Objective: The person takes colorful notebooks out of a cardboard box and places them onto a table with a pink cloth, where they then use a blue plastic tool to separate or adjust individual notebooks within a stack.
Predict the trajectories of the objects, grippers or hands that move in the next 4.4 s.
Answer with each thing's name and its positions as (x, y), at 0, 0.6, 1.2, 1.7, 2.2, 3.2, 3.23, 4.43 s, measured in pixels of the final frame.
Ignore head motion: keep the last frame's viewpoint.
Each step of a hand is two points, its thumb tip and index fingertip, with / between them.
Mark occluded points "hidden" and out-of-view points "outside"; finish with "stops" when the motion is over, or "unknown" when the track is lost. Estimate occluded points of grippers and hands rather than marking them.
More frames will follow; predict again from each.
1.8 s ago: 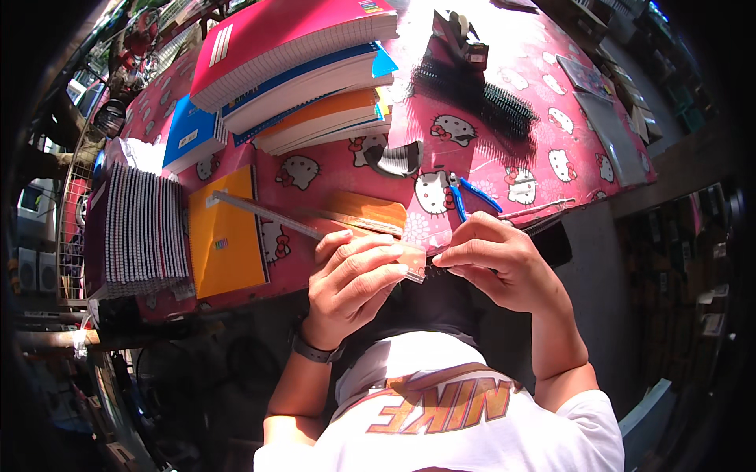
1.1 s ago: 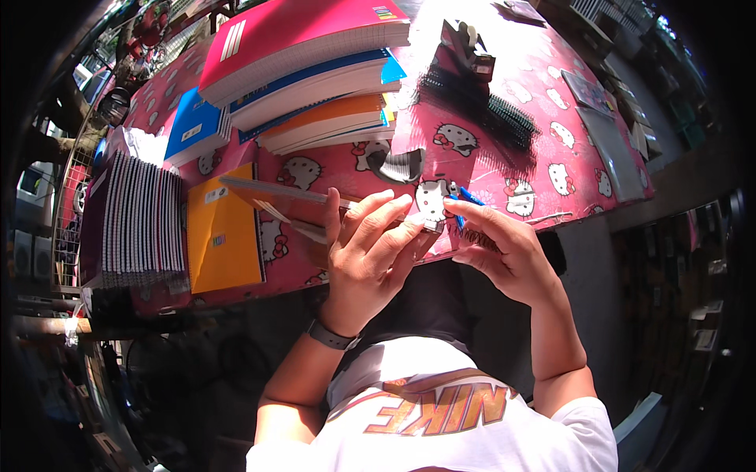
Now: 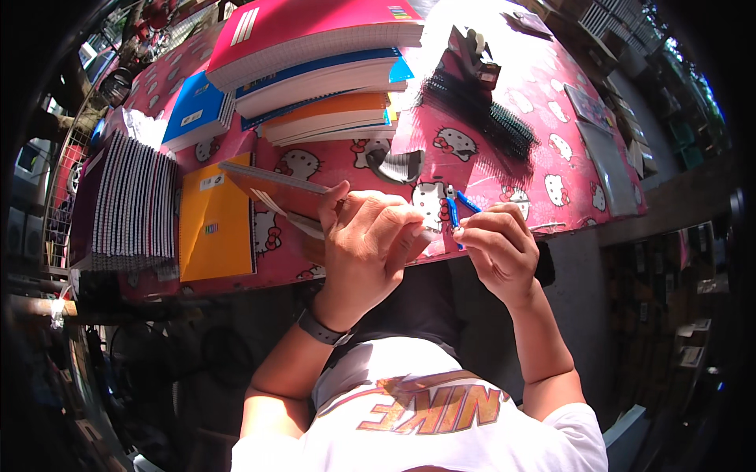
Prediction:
brown notebook: (313, 198) (311, 210) (315, 210) (313, 203) (312, 209) (357, 232) (356, 233) (328, 221)
black and grey curved pad: (395, 163) (395, 163) (395, 163) (411, 184) (406, 194) (397, 220) (401, 242) (279, 218)
black spiral coil: (463, 238) (461, 247) (469, 271) (476, 274) (470, 288) (465, 263) (464, 261) (448, 258)
left hand: (416, 224)/(415, 219) (422, 250)/(431, 237) (430, 269)/(428, 251) (443, 260)/(433, 247) (431, 260)/(423, 247) (395, 240)/(367, 221) (394, 240)/(367, 220) (366, 227)/(288, 152)
right hand: (465, 236)/(459, 228) (453, 254)/(461, 243) (452, 207)/(457, 175) (426, 171)/(423, 151) (412, 216)/(411, 179) (525, 225)/(444, 208) (495, 231)/(434, 208) (385, 197)/(356, 159)

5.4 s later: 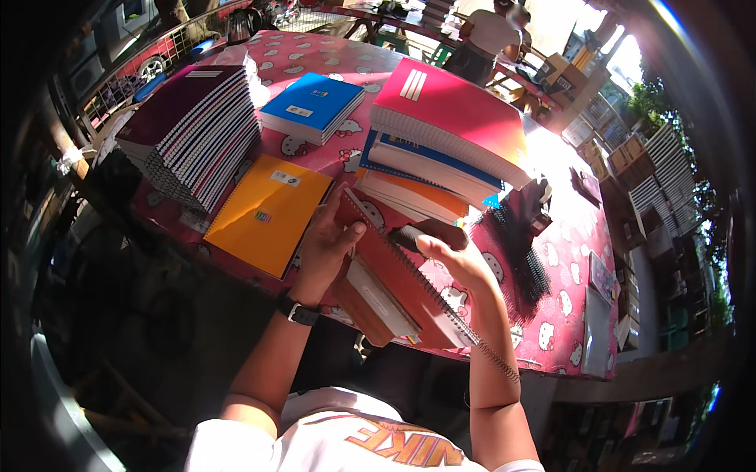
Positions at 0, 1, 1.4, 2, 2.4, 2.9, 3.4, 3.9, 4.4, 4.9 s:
brown notebook: (396, 274) (398, 276) (392, 285) (434, 270) (443, 281) (442, 280) (451, 277) (439, 275) (253, 152) (277, 214)
blue-handled pliers: (489, 322) (489, 322) (489, 322) (495, 323) (475, 348) (398, 332) (395, 326) (420, 337) (493, 333) (494, 328)
black and grey curved pad: (423, 237) (392, 210) (420, 247) (449, 257) stops
black spiral coil: (446, 309) (424, 287) (411, 285) (453, 259) (455, 268) (451, 272) (456, 266) (446, 267) (221, 103) (318, 224)
left hand: (363, 232)/(341, 191) (361, 231)/(344, 189) (361, 257)/(349, 200) (381, 293)/(367, 268) (379, 282)/(370, 268) (370, 282)/(367, 265) (370, 281)/(365, 270) (371, 276)/(367, 263) (165, 190)/(166, 181) (292, 279)/(293, 248)
right hand: (456, 240)/(427, 222) (402, 206)/(386, 201) (413, 255)/(427, 240) (478, 332)/(504, 311) (480, 351)/(479, 325) (384, 358)/(392, 320) (376, 351)/(385, 313) (413, 350)/(423, 315) (484, 342)/(498, 327) (485, 338)/(498, 325)

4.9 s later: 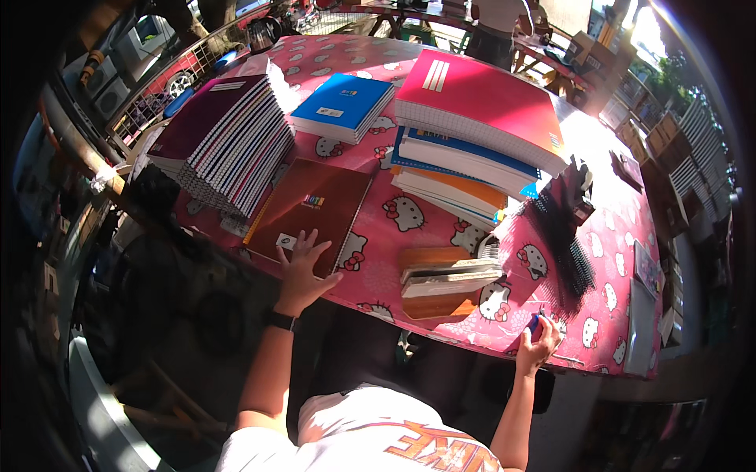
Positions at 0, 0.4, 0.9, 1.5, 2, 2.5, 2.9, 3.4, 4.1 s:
pink notebook: (484, 99) (484, 99) (484, 99) (484, 99) (488, 100) (490, 92) (485, 183) (458, 209) (479, 233)
blue-handled pliers: (535, 323) (534, 319) (535, 318) (534, 318) (534, 318) (534, 315) (556, 333) stops
black spiral coil: (352, 222) (350, 218) hidden hidden hidden hidden (364, 198) stops
left hand: (332, 277)/(331, 246) (335, 269)/(328, 236) (415, 93)/(401, 99) (499, 147)/(503, 95) (520, 149)/(521, 129) (526, 102)/(522, 89) (480, 276)/(501, 260) (385, 218)/(383, 193) (410, 268)/(406, 254)
right hand: (527, 332)/(541, 319) (527, 327)/(539, 315) (523, 326)/(537, 314) (520, 325)/(536, 315) (520, 327)/(535, 317) (518, 323)/(536, 313) (571, 258)/(544, 239) (541, 257)/(548, 238) (536, 256)/(542, 244)

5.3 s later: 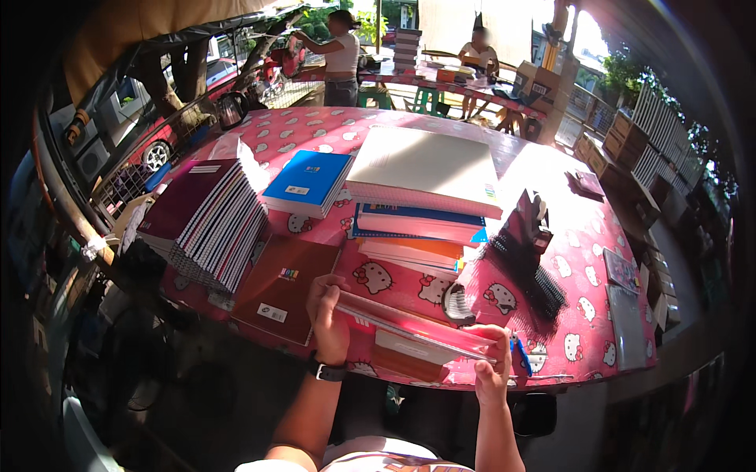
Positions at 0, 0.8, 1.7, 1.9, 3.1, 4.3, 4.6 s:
pink notebook: (413, 327) (400, 332) (394, 321) (399, 321) (396, 326) (402, 319) (401, 316)
black spiral coil: hidden (531, 300) (525, 375) (536, 371) (492, 377) (485, 371) (496, 358)
left hand: (341, 288)/(342, 280) (330, 277)/(341, 273) (459, 377)/(459, 332) (473, 364)/(471, 324) (447, 374)/(459, 372) (458, 363)/(464, 359) (460, 357)/(469, 350)
right hand: (476, 355)/(483, 333) (512, 302)/(521, 293) (547, 340)/(549, 324) (542, 361)/(550, 335) (486, 381)/(481, 369) (488, 378)/(481, 361) (495, 364)/(492, 344)

